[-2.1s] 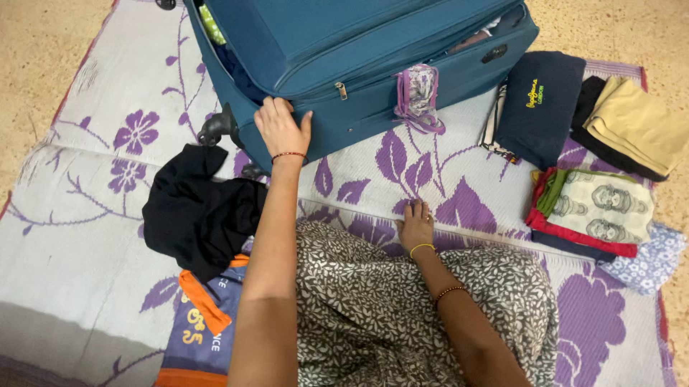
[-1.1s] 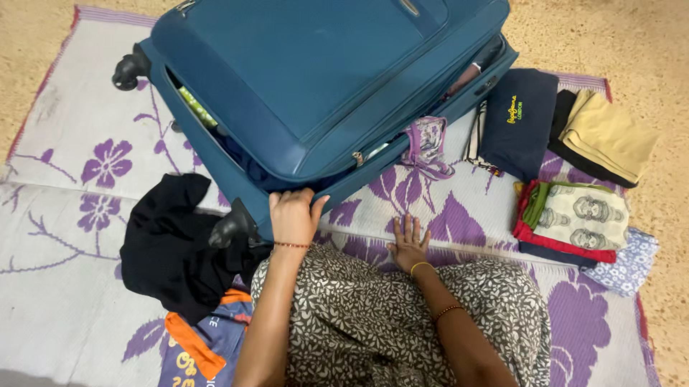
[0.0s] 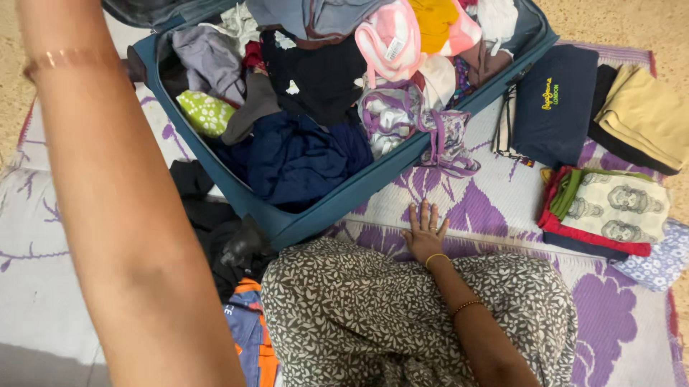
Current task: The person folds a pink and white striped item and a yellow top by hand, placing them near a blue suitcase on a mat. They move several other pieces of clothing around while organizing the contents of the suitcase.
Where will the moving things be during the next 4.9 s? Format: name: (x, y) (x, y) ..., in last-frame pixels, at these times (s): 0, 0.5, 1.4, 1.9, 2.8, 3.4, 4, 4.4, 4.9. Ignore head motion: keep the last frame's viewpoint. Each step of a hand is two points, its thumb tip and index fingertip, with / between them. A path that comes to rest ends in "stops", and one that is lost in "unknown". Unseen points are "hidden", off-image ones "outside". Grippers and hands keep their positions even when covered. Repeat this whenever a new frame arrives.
pink and white striped cloth: (393, 41) (393, 41) (393, 41) (398, 46) (361, 136) (309, 235) (380, 244) (381, 234) (396, 249)
purple floral bra: (422, 127) (422, 127) (422, 127) (422, 127) (456, 139) (460, 69) (369, 101) (383, 116) (383, 116)
left hand: (225, 24)/(192, 35) (276, 52)/(260, 41) (355, 80)/(343, 56) (402, 99)/(386, 77) (290, 161)/(302, 144) (249, 203)/(268, 172) (377, 215)/(381, 209) (373, 204)/(379, 186) (389, 226)/(405, 219)
right hand: (402, 230)/(413, 204) (402, 230)/(414, 204) (400, 232)/(412, 206) (401, 230)/(412, 205) (424, 152)/(454, 125) (505, 45)/(492, 38) (382, 128)/(376, 110) (418, 129)/(415, 124) (414, 257)/(407, 197)

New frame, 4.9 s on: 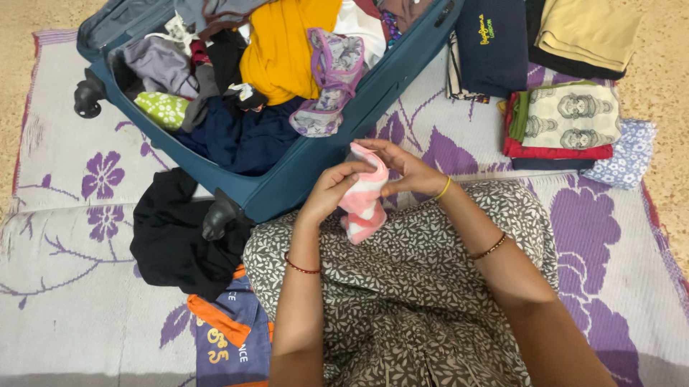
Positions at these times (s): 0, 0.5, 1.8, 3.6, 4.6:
pink and white striped cloth: (364, 193) (378, 192) (384, 194) (380, 200) (381, 194)
left hand: (358, 179)/(371, 169) (361, 186)/(358, 180) (379, 272)/(376, 257) unknown
right hand: (381, 196)/(362, 145) (404, 173)/(412, 159) (431, 176)/(428, 168) (417, 186)/(415, 179) (418, 184)/(408, 179)

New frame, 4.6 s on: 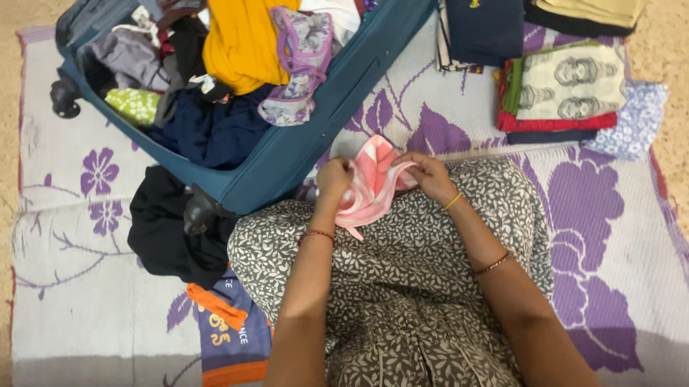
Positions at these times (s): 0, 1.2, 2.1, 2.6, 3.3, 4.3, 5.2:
pink and white striped cloth: (371, 183) (369, 187) (373, 184) (372, 186) (395, 151) (399, 130) (388, 162)
left hand: (353, 167)/(349, 166) (381, 173)/(383, 165) (392, 189)/(396, 171) (392, 188)/(396, 172) (376, 208)/(362, 196) (323, 125)/(318, 122) (365, 198)/(362, 188)
right hand: (408, 171)/(397, 166) (407, 167)/(411, 160) (413, 162)/(420, 155) (413, 161)/(418, 155) (421, 118)/(428, 110) (460, 65)/(466, 55) (435, 144)/(431, 136)

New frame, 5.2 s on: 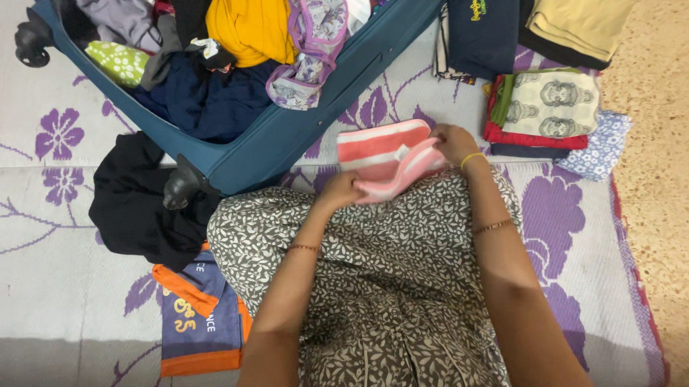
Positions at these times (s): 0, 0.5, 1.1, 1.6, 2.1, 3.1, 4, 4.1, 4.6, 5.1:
pink and white striped cloth: (390, 159) (398, 155) (397, 167) (396, 165) (395, 163) (404, 157) (400, 158) stops
left hand: (363, 193)/(360, 182) (379, 179)/(378, 167) (358, 156)/(347, 154) (345, 154)/(341, 156) (350, 151)/(340, 142) (376, 168)/(375, 144) (381, 167)/(368, 145) (382, 165)/(364, 144) unknown
right hand: (438, 147)/(434, 139) (438, 143)/(435, 135) (437, 144)/(439, 139) (433, 134)/(444, 133) (430, 137)/(442, 133) (370, 168)/(379, 146) (382, 162)/(395, 138) (383, 160)/(399, 136) (395, 152)/(417, 133) (398, 150)/(428, 134)

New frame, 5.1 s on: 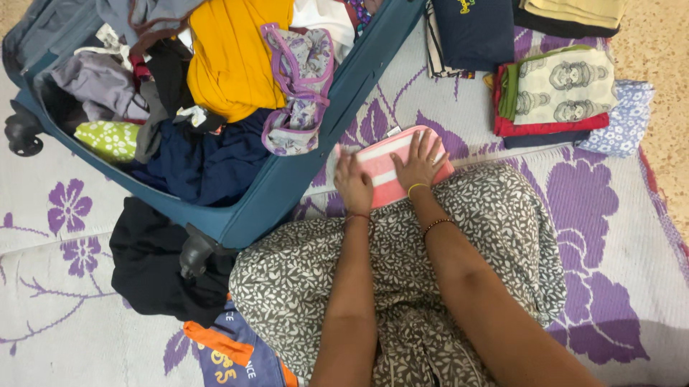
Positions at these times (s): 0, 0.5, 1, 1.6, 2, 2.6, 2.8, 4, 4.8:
pink and white striped cloth: (396, 167) (400, 157) (434, 167) (413, 149) (381, 152) (385, 151) (384, 151) (382, 154) (381, 156)
left hand: (364, 175)/(350, 155) (369, 155)/(359, 155) (440, 231)/(438, 202) (383, 179)/(376, 167) (357, 174)/(335, 165) (365, 171)/(350, 150) (365, 176)/(351, 156) (372, 180)/(351, 156) (377, 175)/(350, 155)
right hand: (392, 153)/(420, 131) (392, 157)/(402, 139) (464, 149)/(430, 131) (462, 141)/(430, 125) (431, 124)/(429, 116) (364, 170)/(361, 145) (361, 173)/(358, 150) (363, 164)/(360, 140) (390, 139)/(407, 117)

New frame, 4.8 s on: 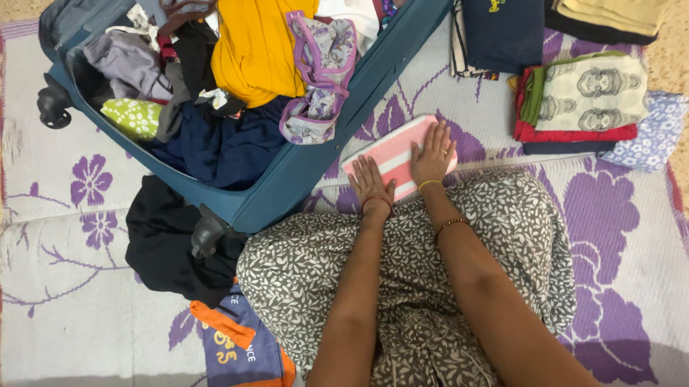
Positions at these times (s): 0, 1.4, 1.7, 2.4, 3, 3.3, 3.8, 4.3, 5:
left hand: (395, 178)/(369, 156) (397, 174)/(369, 150) (397, 177)/(361, 157) (388, 178)/(371, 155) (396, 189)/(364, 157) (377, 177)/(356, 174) (366, 168)/(349, 170) (381, 171)/(358, 165) (379, 167)/(363, 158)
right hand: (411, 143)/(430, 122) (390, 157)/(403, 130) (408, 153)/(433, 126) (380, 171)/(381, 144) (400, 155)/(417, 125) (414, 152)/(434, 124) (418, 176)/(436, 139) (398, 200)/(389, 148) (406, 179)/(383, 153)

